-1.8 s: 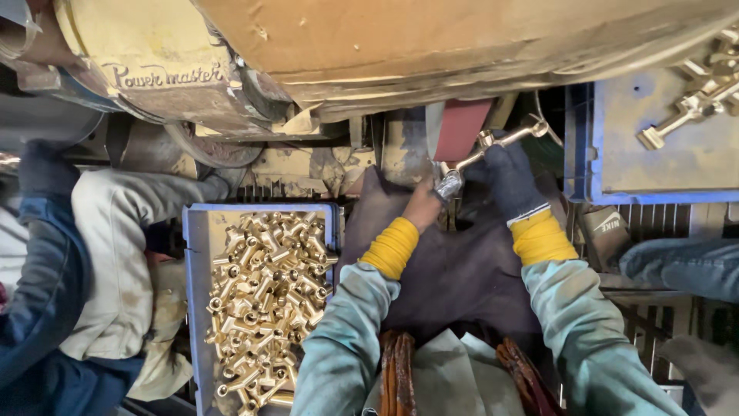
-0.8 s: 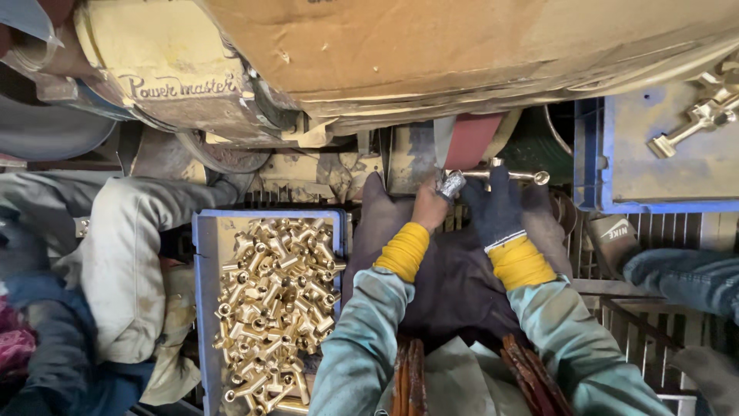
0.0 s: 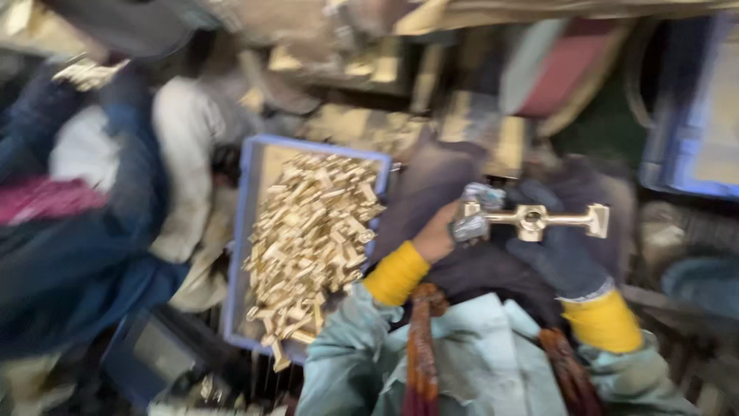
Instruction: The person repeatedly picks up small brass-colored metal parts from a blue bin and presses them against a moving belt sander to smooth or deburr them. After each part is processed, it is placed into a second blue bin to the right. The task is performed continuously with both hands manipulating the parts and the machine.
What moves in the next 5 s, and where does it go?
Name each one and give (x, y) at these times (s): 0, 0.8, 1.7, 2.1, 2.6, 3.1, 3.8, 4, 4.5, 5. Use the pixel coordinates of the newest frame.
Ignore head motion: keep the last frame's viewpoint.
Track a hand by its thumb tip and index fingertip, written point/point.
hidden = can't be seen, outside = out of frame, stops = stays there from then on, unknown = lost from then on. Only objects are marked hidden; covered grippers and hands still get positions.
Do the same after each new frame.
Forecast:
brass faucet body with T-shaped ends: (531, 220) (331, 301) hidden hidden hidden hidden hidden hidden hidden hidden
brass faucet body with T-shaped ends: outside outside outside (531, 225) (512, 178) (510, 164) (506, 185) (504, 176) (507, 180) (528, 220)
left hand: (482, 224)/(491, 200) (321, 290)/(329, 288) (361, 207)/(382, 198) (499, 207)/(503, 170) (505, 149)/(511, 135) (494, 147)/(501, 139) (502, 157)/(505, 144) (492, 150)/(499, 145) (499, 152)/(504, 137) (517, 205)/(523, 181)
right hand: (510, 246)/(525, 189) (572, 196)/(580, 174) outside (511, 235)/(528, 193) (493, 180)/(511, 153) (496, 161)/(487, 152) (484, 194)/(490, 174) (493, 178)/(487, 153) (490, 186)/(500, 168) (532, 217)/(548, 182)

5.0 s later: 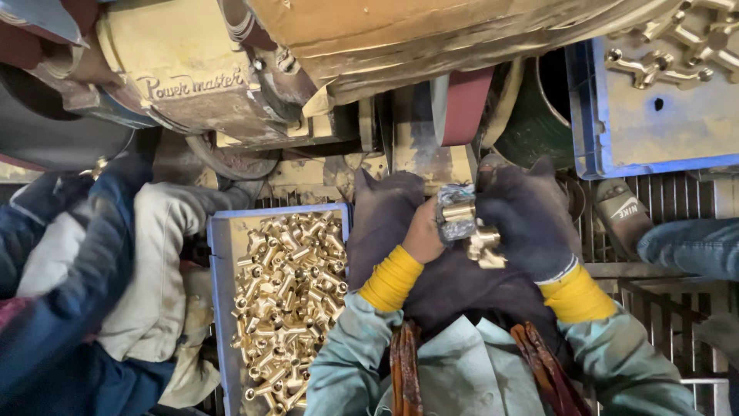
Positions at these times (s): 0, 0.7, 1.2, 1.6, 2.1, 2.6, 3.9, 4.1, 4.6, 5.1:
brass faucet body with T-shaped ends: (479, 236) (455, 198) (453, 191) (451, 205) (450, 188) (504, 208) (454, 173) (454, 177) (454, 202) (454, 198)
left hand: (467, 224)/(467, 201) (441, 179)/(450, 168) (435, 174)/(441, 160) (439, 181)/(439, 168) (436, 164)/(441, 157) (457, 234)/(451, 203) (436, 168)/(439, 156) (440, 167)/(448, 156) (439, 177)/(442, 168) (438, 175)/(440, 160)
right hand: (476, 236)/(480, 202) (440, 211)/(449, 181) (440, 197)/(444, 182) (438, 219)/(441, 185) (437, 196)/(443, 173) (478, 218)/(507, 181) (439, 175)/(432, 180) (441, 183)/(433, 177) (440, 210)/(439, 186) (440, 209)/(448, 186)

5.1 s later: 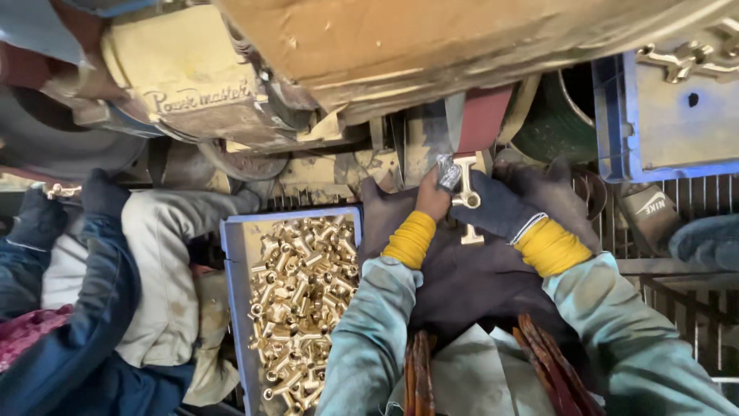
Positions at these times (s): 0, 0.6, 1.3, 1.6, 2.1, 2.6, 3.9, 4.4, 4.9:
brass faucet body with T-shaped ends: (469, 199) (498, 257) (472, 197) (469, 172) (470, 207) (467, 186) (538, 216) (518, 136) (513, 125)
left hand: (452, 175)/(454, 159) (485, 236)/(482, 209) (458, 176)/(461, 159) (453, 162)/(462, 154) (458, 181)/(456, 164) (454, 166)/(458, 155) (484, 233)/(477, 192) (477, 177)/(475, 163) (482, 170)/(487, 175)
right hand: (455, 212)/(463, 187) (490, 273)/(503, 222) (457, 212)/(462, 182) (455, 171)/(448, 174) (456, 217)/(465, 190) (455, 198)/(456, 180) (537, 215)/(536, 191) (513, 143)/(509, 121) (503, 125)/(500, 124)

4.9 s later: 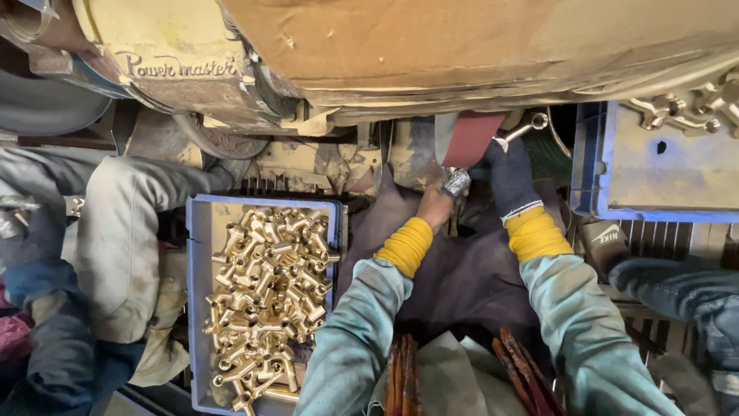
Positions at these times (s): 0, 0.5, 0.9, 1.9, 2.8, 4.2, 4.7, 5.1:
brass faucet body with T-shaped ends: (498, 143) (496, 171) (498, 197) (504, 174) (495, 161) (502, 233) (499, 146) (497, 148)
left hand: (461, 183)/(466, 188) (454, 178)/(456, 183) (448, 202)/(450, 177) (455, 200)/(460, 175) (458, 177)/(456, 180) (449, 241)/(453, 210) (456, 185)/(455, 170) (459, 180)/(461, 181)
right hand: (488, 142)/(485, 141) (493, 171)/(485, 169) (487, 203)/(486, 186) (498, 180)/(499, 161) (502, 161)/(486, 155) (493, 254)/(513, 217) (498, 144)/(494, 133) (491, 146)/(487, 139)

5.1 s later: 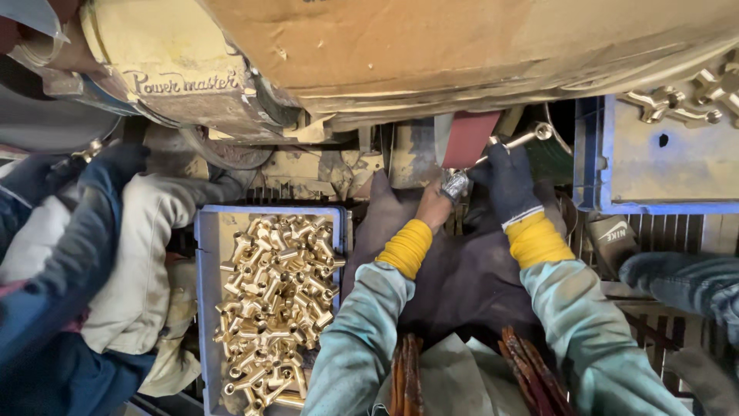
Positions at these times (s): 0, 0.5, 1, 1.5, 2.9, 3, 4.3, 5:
brass faucet body with T-shaped ends: (497, 148) (495, 170) (507, 242) (525, 248) (493, 160) (494, 163) (274, 289) hidden
brass faucet body with T-shaped ends: (662, 104) (662, 104) (662, 104) (662, 104) (662, 104) (662, 104) (676, 91) (593, 177)
left hand: (461, 182)/(463, 182) (454, 178)/(456, 176) (436, 245)/(446, 208) (460, 267)/(452, 222) (458, 179)/(457, 182) (458, 180)/(457, 182) (257, 297)/(261, 288) (291, 354)/(294, 347)
right hand: (491, 146)/(486, 139) (491, 168)/(479, 166) (481, 253)/(507, 204) (574, 230)/(525, 222) (489, 163)/(487, 157) (485, 166)/(487, 158) (634, 108)/(668, 75) unknown

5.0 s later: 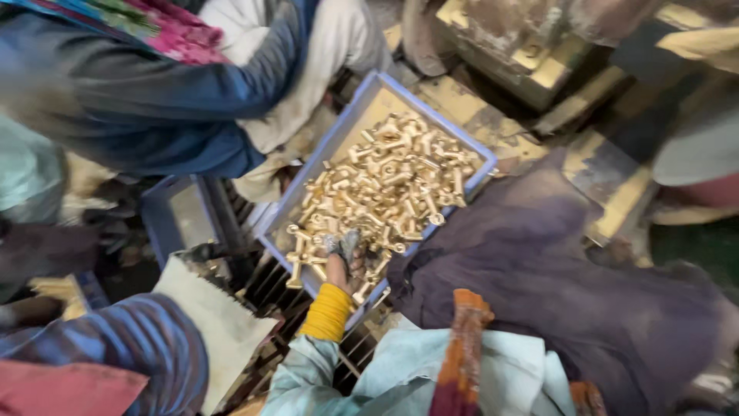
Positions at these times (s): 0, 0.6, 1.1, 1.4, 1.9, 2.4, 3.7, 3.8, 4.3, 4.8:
brass faucet body with T-shaped ends: outside (667, 329) (612, 246) (605, 248) (622, 223) (602, 249) (601, 286) (613, 266) (609, 241) (609, 243)
left hand: (348, 245)/(355, 242) (523, 244)/(542, 217) (613, 221)/(630, 205) (606, 221)/(617, 213) (599, 207)/(611, 201) (603, 221)/(615, 210) (595, 262)/(615, 242) (603, 249)/(625, 230) (604, 214)/(616, 211) (606, 213)/(615, 206)

